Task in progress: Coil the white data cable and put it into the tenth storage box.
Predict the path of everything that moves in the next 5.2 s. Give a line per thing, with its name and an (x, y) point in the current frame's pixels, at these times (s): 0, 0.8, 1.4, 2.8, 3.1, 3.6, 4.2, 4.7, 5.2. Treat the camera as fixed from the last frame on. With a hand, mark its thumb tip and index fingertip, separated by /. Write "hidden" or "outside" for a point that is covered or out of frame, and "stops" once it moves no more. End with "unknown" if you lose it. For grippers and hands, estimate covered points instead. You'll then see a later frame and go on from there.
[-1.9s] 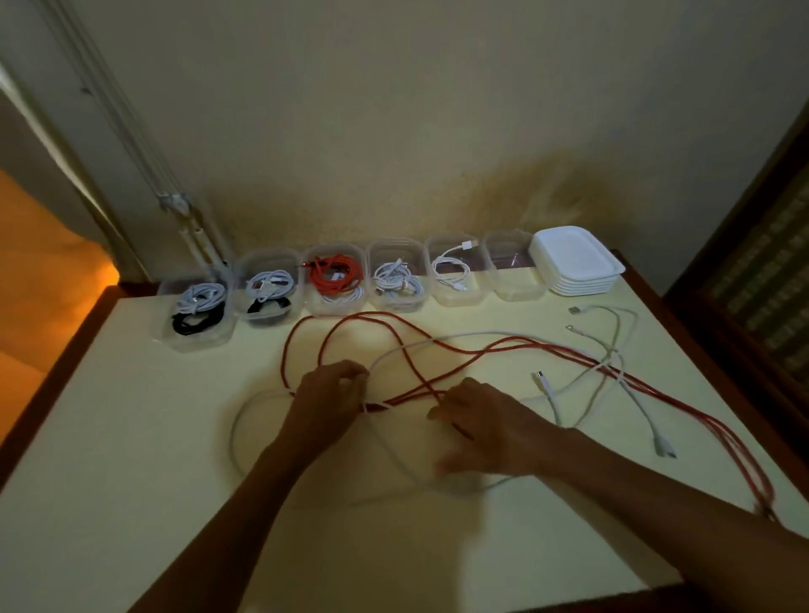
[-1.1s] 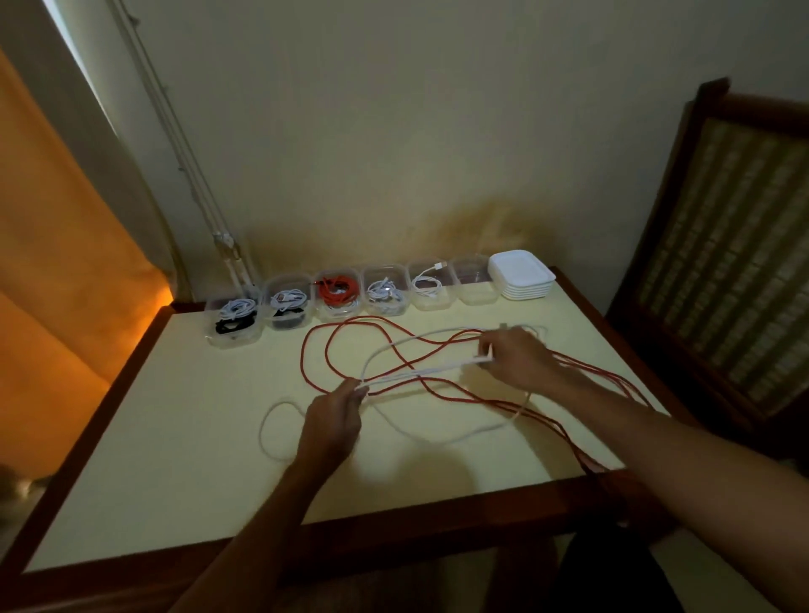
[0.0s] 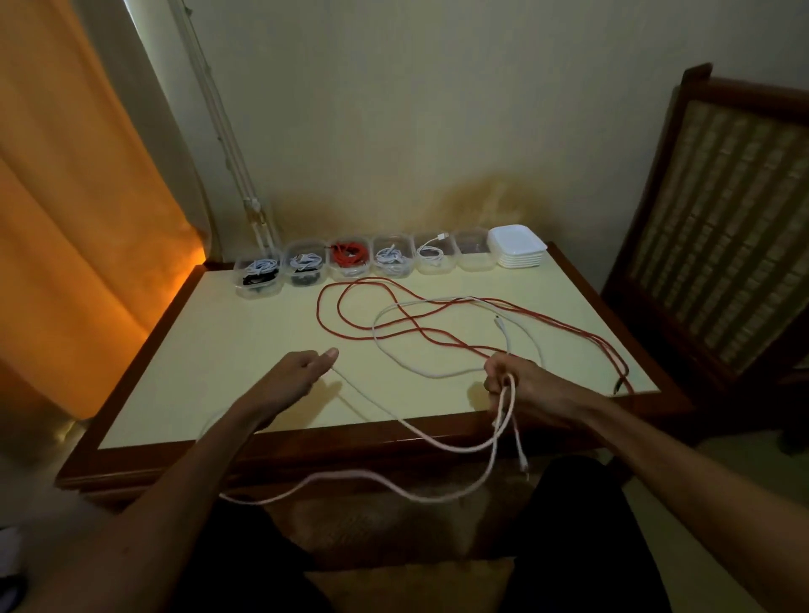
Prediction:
long white data cable: (436, 445) (422, 438) (458, 439) (428, 416) (402, 451) (421, 421) (416, 408) (386, 421) (420, 410)
left hand: (336, 350)/(317, 376) (422, 439)/(428, 442) (405, 413)/(412, 392) (417, 396)/(433, 376) (388, 381)/(390, 362) (416, 433)/(426, 420) (402, 382)/(431, 405) (354, 367)/(404, 384) (420, 420)/(429, 437)
right hand: (491, 403)/(492, 388) (457, 359)/(433, 380) (439, 414)/(417, 418) (431, 387)/(418, 391) (400, 462)/(385, 448) (423, 378)/(411, 379) (428, 377)/(415, 376) (404, 483)/(398, 487) (419, 383)/(419, 386)

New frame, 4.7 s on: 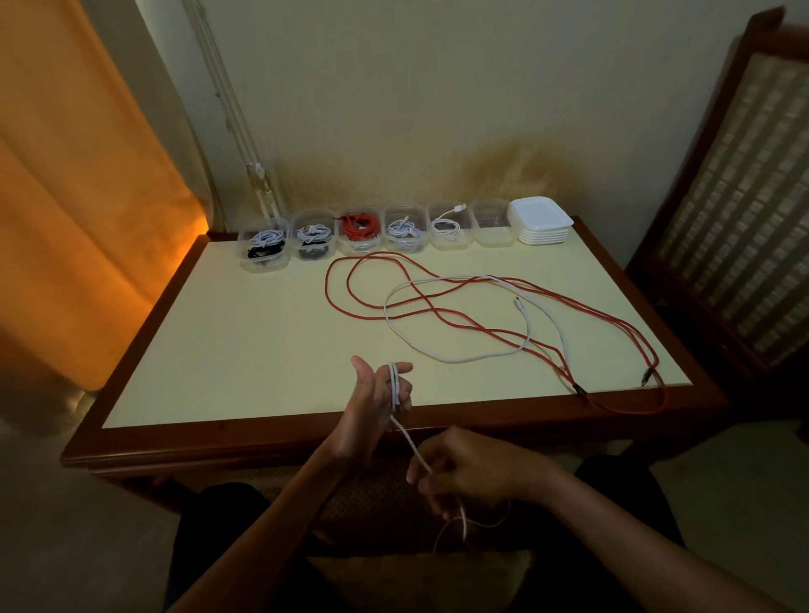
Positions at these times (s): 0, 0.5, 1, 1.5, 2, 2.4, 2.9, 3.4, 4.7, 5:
long white data cable: (399, 411) (436, 400) (430, 390) (410, 394) (426, 394) (392, 354) (431, 385) (426, 387) (401, 382) (407, 387)
left hand: (367, 356)/(419, 372) (437, 413)/(446, 431) (422, 378)/(434, 396) (395, 368)/(417, 386) (427, 404)/(433, 423) (353, 315)/(407, 329) (425, 391)/(436, 413) (415, 370)/(425, 394) (391, 348)/(405, 358) (403, 362)/(417, 394)
right hand: (419, 479)/(412, 482) (437, 374)/(437, 377) (437, 398)/(427, 416) (434, 407)/(423, 418) (446, 344)/(443, 366) (429, 404)/(432, 430) (442, 360)/(435, 377) (439, 369)/(430, 379) (417, 441)/(402, 417) (422, 391)/(411, 408)

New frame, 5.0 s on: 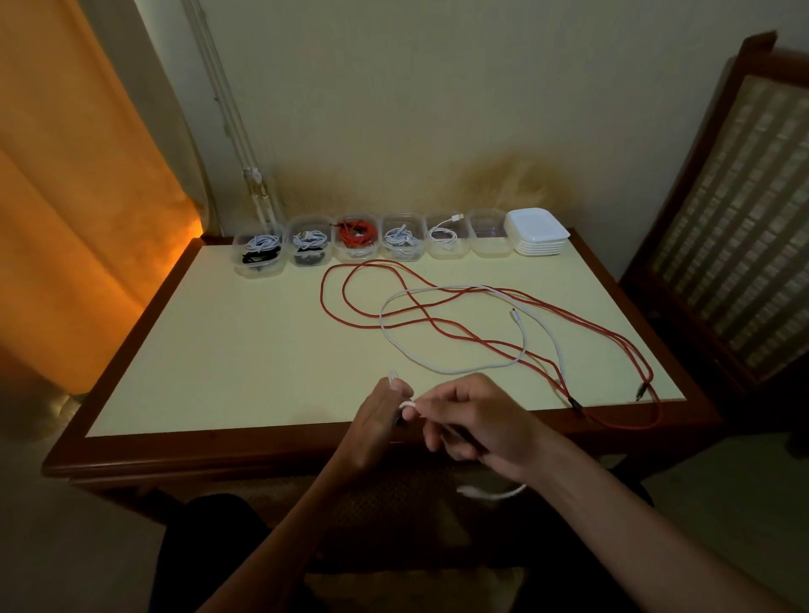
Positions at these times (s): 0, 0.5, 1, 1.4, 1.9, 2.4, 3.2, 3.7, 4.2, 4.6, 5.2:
long white data cable: (403, 401) (417, 417) (400, 417) (398, 416) (409, 416) (409, 425) (409, 419) (398, 411) (388, 419) (380, 421) (403, 405)
left hand: (399, 374)/(412, 407) (410, 388)/(406, 432) (382, 372)/(391, 411) (380, 375)/(390, 418) (392, 378)/(399, 410) (400, 389)/(405, 417) (399, 386)/(402, 409) (390, 389)/(387, 406) (383, 392)/(390, 391) (374, 395)/(387, 405) (391, 377)/(407, 375)
right hand: (419, 406)/(407, 423) (440, 379)/(427, 397) (405, 393)/(402, 410) (406, 392)/(400, 394) (415, 392)/(407, 413) (415, 423)/(403, 422) (410, 412)/(421, 403) (424, 403)/(410, 410) (436, 402)/(420, 421) (443, 408)/(429, 409) (417, 413)/(403, 402)

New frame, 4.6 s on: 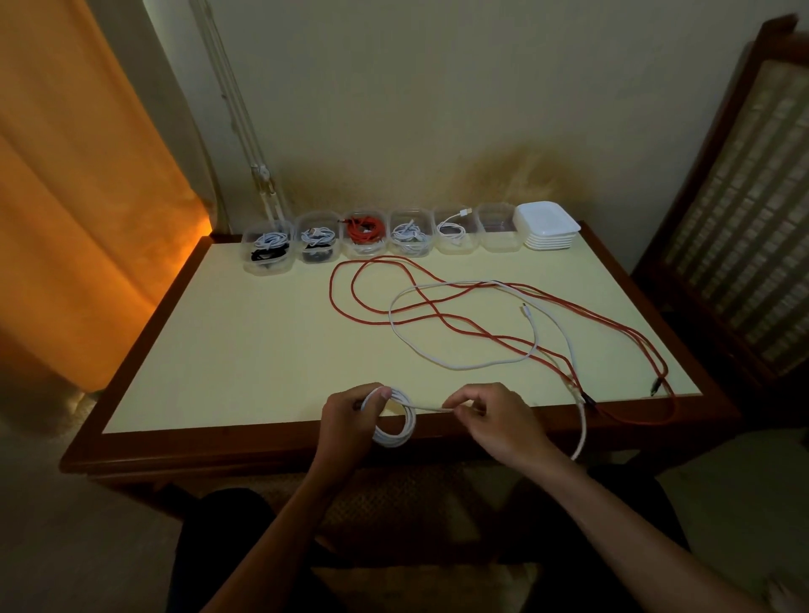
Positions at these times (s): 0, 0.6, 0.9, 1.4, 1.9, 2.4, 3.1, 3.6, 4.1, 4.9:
long white data cable: (392, 417) (415, 401) (420, 414) (415, 413) (418, 420) (400, 424) (451, 397) (437, 420) (432, 429) (412, 442)
left hand: (386, 391)/(399, 401) (403, 373)/(418, 370) (416, 390)/(429, 388) (412, 387)/(419, 385) (408, 395)/(416, 394) (389, 398)/(398, 399) (416, 419)/(436, 430) (408, 421)/(418, 435) (420, 424)/(425, 423) (400, 432)/(405, 415)
right hand: (455, 404)/(441, 405) (429, 409)/(415, 398) (435, 407)/(415, 402) (422, 418)/(418, 412) (443, 413)/(437, 420) (430, 412)/(422, 427) (465, 385)/(460, 400) (453, 406)/(444, 421) (436, 422)/(448, 421) (443, 411)/(439, 419)

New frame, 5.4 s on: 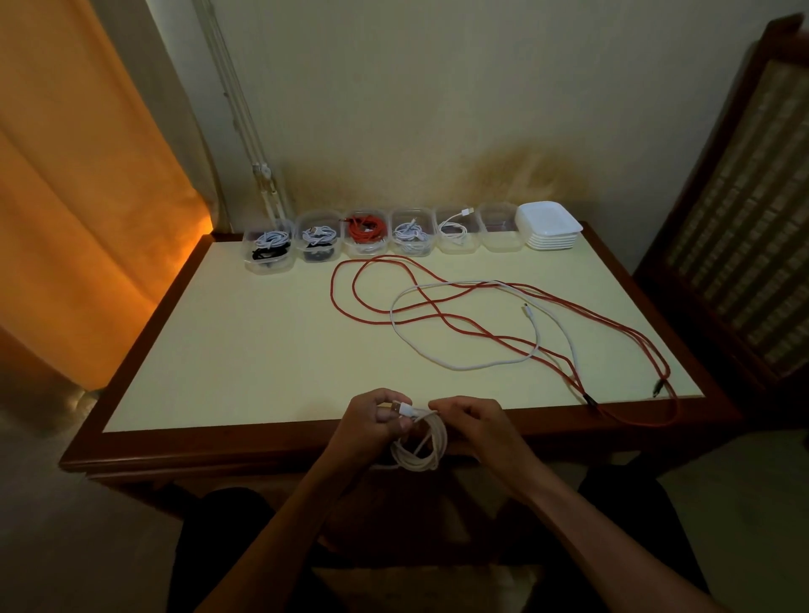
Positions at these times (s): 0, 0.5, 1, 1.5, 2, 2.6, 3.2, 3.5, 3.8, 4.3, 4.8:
long white data cable: (418, 439) (431, 434) (451, 396) (412, 415) (422, 403) (423, 433) (419, 420) (411, 419) (401, 434) (394, 428) (404, 417)
left hand: (408, 422)/(408, 407) (425, 411)/(415, 399) (412, 418)/(421, 437) (411, 432)/(410, 440) (407, 382)/(429, 396) (432, 423)/(427, 439) (428, 420)/(425, 417) (416, 415)/(402, 415) (397, 426)/(393, 420) (401, 422)/(383, 426) (409, 402)/(395, 412)
right hand: (438, 407)/(424, 410) (436, 414)/(419, 400) (458, 399)/(459, 375) (432, 411)/(415, 405) (436, 402)/(429, 401) (429, 427)/(438, 422) (435, 418)/(440, 414) (424, 413)/(434, 420) (417, 424)/(428, 445) (419, 419)/(431, 435) (423, 398)/(421, 398)

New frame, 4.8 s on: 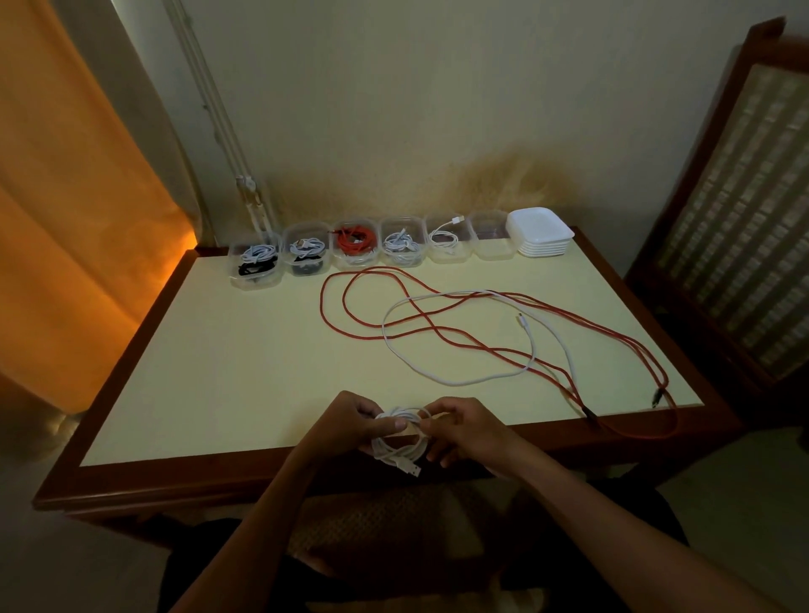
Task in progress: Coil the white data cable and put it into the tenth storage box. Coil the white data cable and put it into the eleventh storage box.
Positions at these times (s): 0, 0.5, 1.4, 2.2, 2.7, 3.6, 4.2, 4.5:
long white data cable: (399, 439) (435, 351) (447, 237) (447, 245) stops
short white data cable: (466, 336) (466, 336) (466, 336) (466, 338) (423, 349) (389, 414) (407, 430) (405, 423)
left hand: (404, 424)/(389, 434) (388, 332)/(391, 339) (398, 305)/(395, 306) (391, 300)/(392, 296) (313, 353)/(323, 348) (453, 451)/(458, 460) (390, 420)/(408, 436) (372, 420)/(392, 434)
right hand: (418, 420)/(416, 419) (454, 343)/(447, 337) (469, 234)/(465, 227) (429, 277)/(441, 291) (490, 290)/(506, 303) (467, 383)/(458, 391) (483, 393)/(489, 393) (484, 403)/(480, 404)

